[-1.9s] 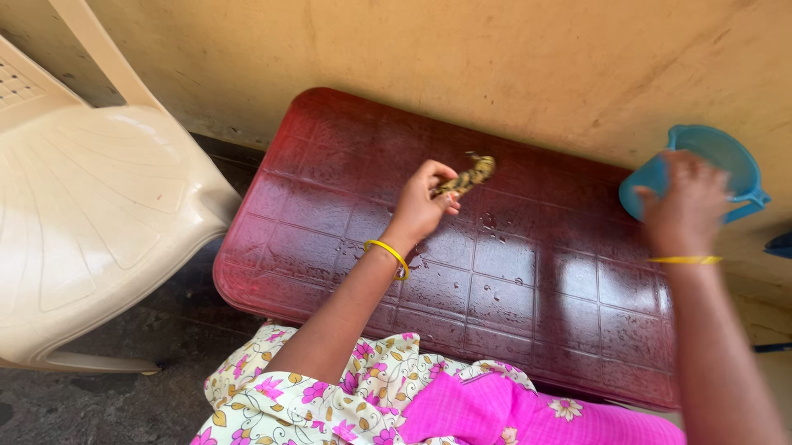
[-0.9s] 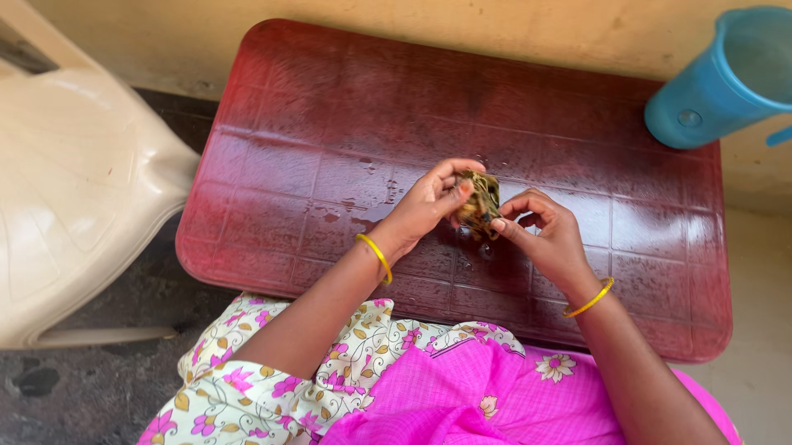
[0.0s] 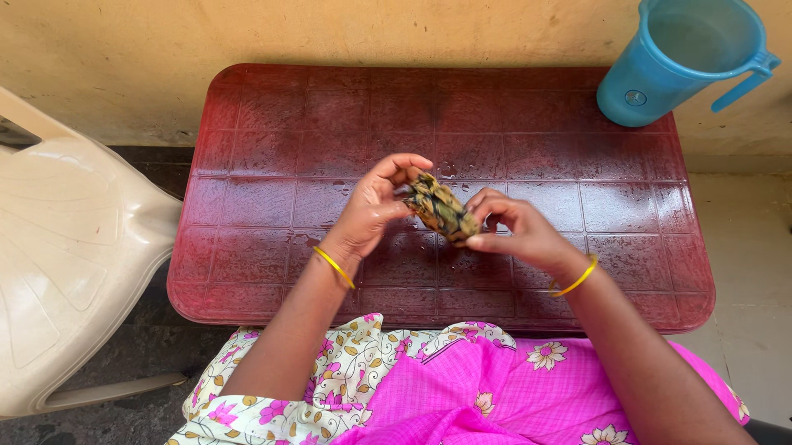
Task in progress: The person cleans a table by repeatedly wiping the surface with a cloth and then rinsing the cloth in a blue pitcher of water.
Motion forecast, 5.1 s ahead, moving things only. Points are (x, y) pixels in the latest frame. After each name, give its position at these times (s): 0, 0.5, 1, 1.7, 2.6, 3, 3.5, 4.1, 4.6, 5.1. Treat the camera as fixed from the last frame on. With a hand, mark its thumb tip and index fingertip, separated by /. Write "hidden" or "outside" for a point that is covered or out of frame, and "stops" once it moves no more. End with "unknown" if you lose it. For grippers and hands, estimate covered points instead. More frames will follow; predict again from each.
yellow and black patterned cloth: (441, 208) (518, 212) (338, 255) (628, 205) (439, 160) (663, 201) (280, 244) (513, 115) (260, 183) (464, 180)
left hand: (415, 214)/(425, 167) (388, 185)/(397, 147) (278, 181)/(277, 165) (305, 205)/(305, 190) (286, 200)/(285, 180) (293, 201)/(294, 182) (279, 188)/(270, 162) (270, 190)/(265, 170) (241, 180)/(234, 159) (274, 194)/(273, 176)
right hand: (471, 246)/(478, 235) (532, 185)/(540, 175) (343, 291)/(333, 266) (613, 200)/(636, 185) (435, 189)/(428, 162) (637, 216)/(664, 205) (302, 262)/(280, 251) (528, 132)/(532, 118) (277, 229)/(265, 219) (481, 227)/(471, 212)

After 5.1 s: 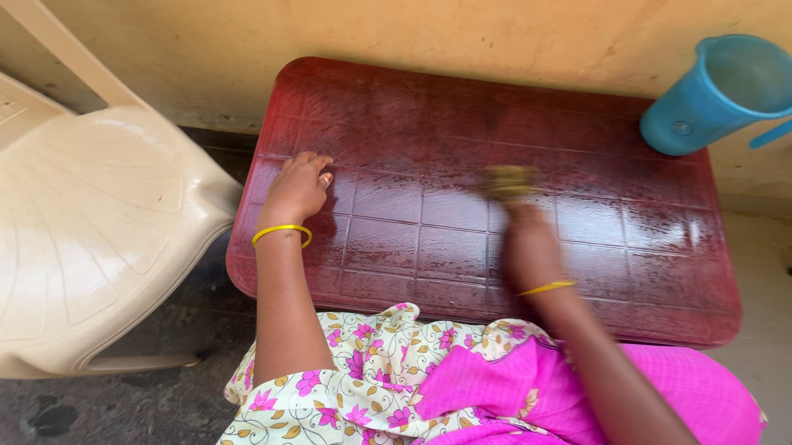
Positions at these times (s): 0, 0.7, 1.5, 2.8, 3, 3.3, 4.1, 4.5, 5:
yellow and black patterned cloth: (510, 183) (430, 238) (528, 200) (537, 227) (620, 240) (450, 183) (696, 201) (600, 240) (268, 155)
left hand: (327, 176)/(327, 159) (335, 181)/(332, 163) (460, 230)/(465, 200) (549, 275)/(551, 271) (597, 273)/(607, 262) (407, 150)/(394, 127) (699, 258)/(689, 216) (562, 272)/(567, 240) (308, 193)/(279, 182)
right hand: (525, 229)/(514, 214) (441, 285)/(424, 263) (649, 188)/(650, 176) (645, 185)/(644, 177) (644, 186)/(644, 178) (649, 192)/(649, 183) (761, 183)/(757, 179) (745, 182)/(740, 179) (710, 183)/(706, 179)

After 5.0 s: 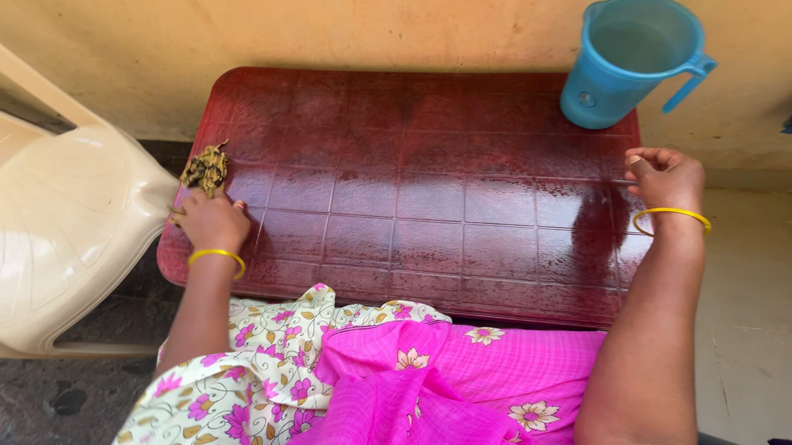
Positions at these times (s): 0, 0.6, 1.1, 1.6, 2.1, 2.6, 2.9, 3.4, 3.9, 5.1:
yellow and black patterned cloth: (205, 172) (565, 213) (513, 181) (642, 224) (337, 224) (484, 157) (497, 146) (297, 116) (248, 252) (226, 226)
left hand: (244, 201)/(221, 194) (564, 268)/(568, 224) (330, 197)/(321, 167) (317, 206)/(303, 173) (300, 183)/(287, 157) (302, 193)/(299, 183) (309, 197)/(298, 187) (226, 152)/(198, 133) (205, 158)/(188, 144) (213, 157)/(216, 151)
right hand: (632, 158)/(630, 154) (613, 158)/(611, 155) (544, 185)/(538, 176) (624, 280)/(632, 242) (306, 273)/(288, 255) (519, 111)/(531, 90) (497, 112)/(509, 112) (266, 138)/(255, 119) (266, 315)/(238, 315) (251, 243)/(251, 239)

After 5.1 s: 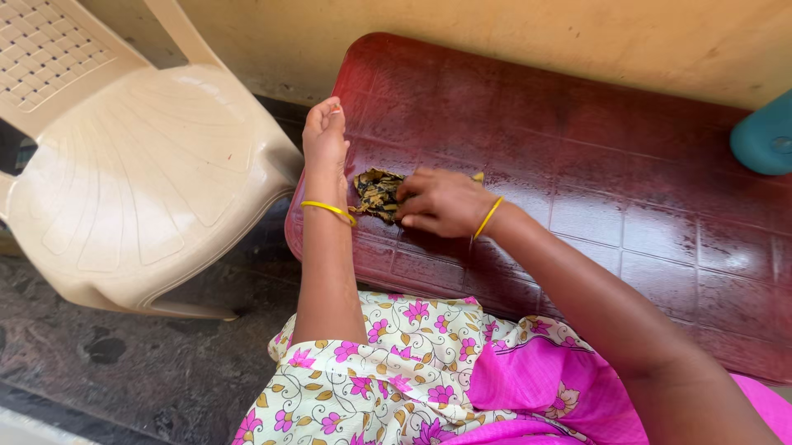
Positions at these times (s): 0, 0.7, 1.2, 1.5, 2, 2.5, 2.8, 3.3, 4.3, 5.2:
yellow and black patterned cloth: (381, 195) (741, 250) (488, 186) (420, 228) (597, 182) (579, 142) (444, 66) (358, 159) (373, 161) (701, 283)
left hand: (340, 109)/(339, 102) (392, 132)/(381, 119) (392, 133)/(381, 120) (377, 130)/(371, 117) (475, 161)/(480, 138) (572, 171)/(582, 142) (458, 91)/(455, 61) (359, 180)/(348, 144) (394, 168)/(367, 155) (642, 326)/(651, 289)
right hand: (405, 220)/(400, 214) (737, 257)/(757, 256) (483, 232)/(480, 225) (438, 218)/(416, 196) (717, 207)/(721, 195) (747, 201)/(751, 189) (737, 204)/(738, 194) (707, 195)/(705, 191) (760, 205)/(762, 195) (778, 214)/(778, 203)

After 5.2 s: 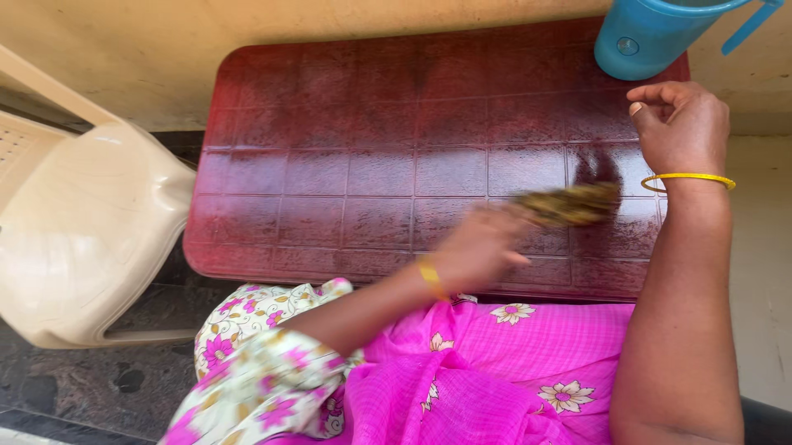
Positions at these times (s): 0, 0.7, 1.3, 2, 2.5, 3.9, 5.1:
yellow and black patterned cloth: (563, 206) (361, 178) (512, 130) (370, 138) (388, 71) (425, 179) (358, 153)
left hand: (523, 263)/(529, 224) (402, 218)/(400, 204) (452, 146)/(456, 108) (281, 151)/(271, 135) (293, 156)/(270, 130) (316, 166)/(300, 132) (275, 155)/(273, 140)
right hand: (636, 110)/(633, 99) (604, 118)/(606, 106) (645, 101)/(643, 90) (350, 170)/(341, 149) (393, 78)/(383, 68) (447, 207)/(439, 181) (381, 130)/(385, 129)

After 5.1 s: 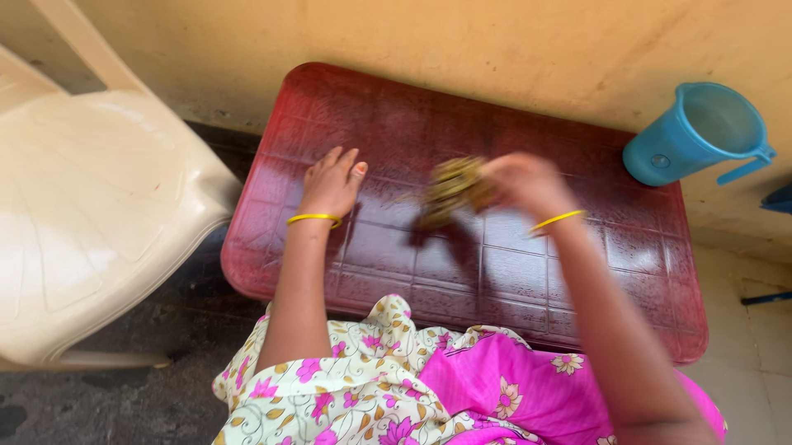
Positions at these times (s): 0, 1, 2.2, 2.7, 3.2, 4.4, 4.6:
yellow and black patterned cloth: (455, 188) (236, 247) (548, 220) (487, 103) (325, 206) (459, 204) (346, 222)
left hand: (362, 165)/(351, 148) (294, 129)/(279, 112) (364, 193)/(357, 170) (360, 181)/(351, 157) (304, 131)/(291, 112) (353, 183)/(346, 163) (349, 176)/(342, 163)
right hand: (491, 174)/(487, 173) (274, 260)/(270, 248) (559, 203)/(568, 198) (465, 125)/(466, 112) (302, 266)/(282, 250) (447, 251)/(442, 235) (366, 260)/(340, 239)

